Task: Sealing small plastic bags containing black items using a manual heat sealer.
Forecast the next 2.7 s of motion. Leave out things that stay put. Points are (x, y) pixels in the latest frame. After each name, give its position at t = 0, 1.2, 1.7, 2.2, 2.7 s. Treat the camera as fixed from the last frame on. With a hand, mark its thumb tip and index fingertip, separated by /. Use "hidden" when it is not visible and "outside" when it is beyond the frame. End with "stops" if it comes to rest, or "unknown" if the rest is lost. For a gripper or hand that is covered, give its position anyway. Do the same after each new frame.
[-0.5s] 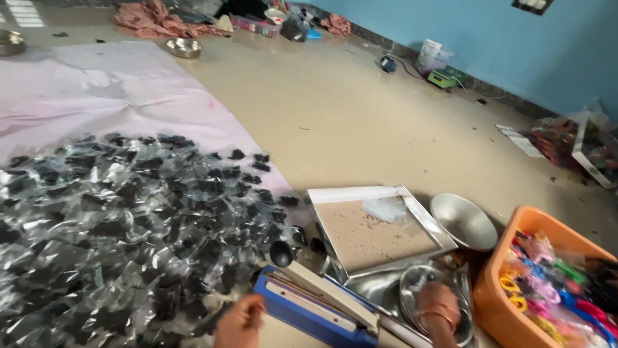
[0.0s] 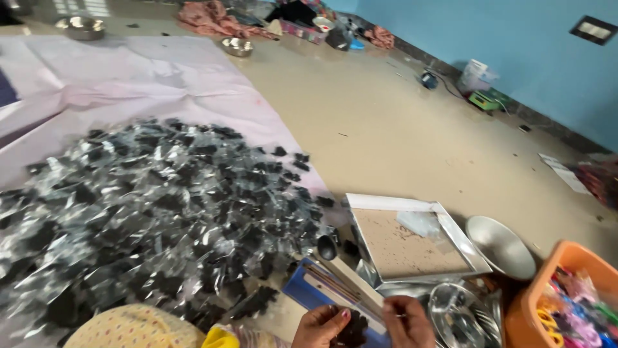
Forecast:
small clear plastic bag of black items: (353, 328) (350, 328) (347, 325) (348, 327) (347, 317)
left hand: (344, 310)/(350, 314) (335, 301)/(351, 301) (340, 307)/(348, 304) (342, 310)/(346, 311) (340, 309)/(340, 305)
right hand: (383, 314)/(384, 305) (357, 322)/(357, 307) (357, 332)/(349, 310) (360, 327)/(351, 318) (357, 316)/(362, 305)

